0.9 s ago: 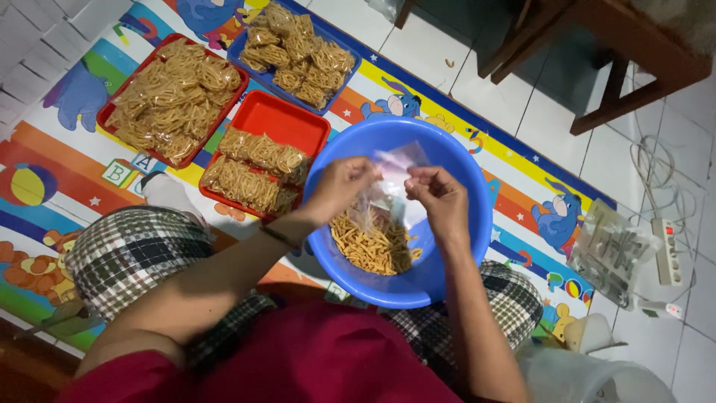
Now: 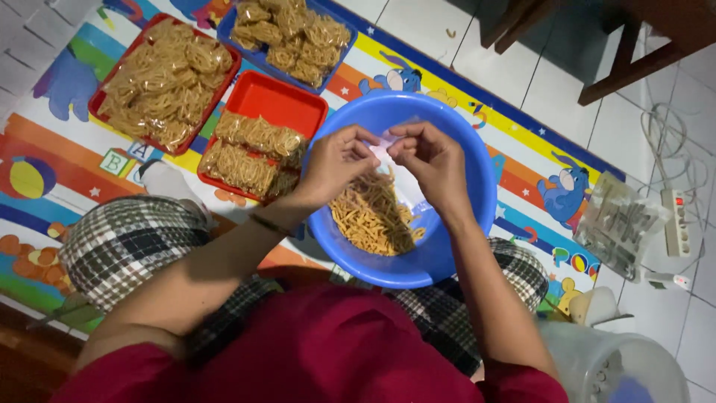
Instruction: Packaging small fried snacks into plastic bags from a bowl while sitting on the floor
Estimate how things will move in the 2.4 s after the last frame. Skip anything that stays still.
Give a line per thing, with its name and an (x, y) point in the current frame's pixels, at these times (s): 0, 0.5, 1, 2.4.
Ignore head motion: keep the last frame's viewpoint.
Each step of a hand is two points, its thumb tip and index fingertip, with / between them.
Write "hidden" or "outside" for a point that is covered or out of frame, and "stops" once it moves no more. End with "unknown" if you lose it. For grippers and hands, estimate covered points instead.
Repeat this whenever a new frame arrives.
small clear plastic bag: (378, 168) (391, 182) (386, 177) (373, 173)
left hand: (373, 166)/(378, 142) (375, 175)/(399, 162) (375, 172)/(391, 150) (359, 164)/(367, 171)
right hand: (389, 154)/(394, 129) (404, 162)/(404, 138) (398, 166)/(404, 143) (372, 242)/(393, 193)

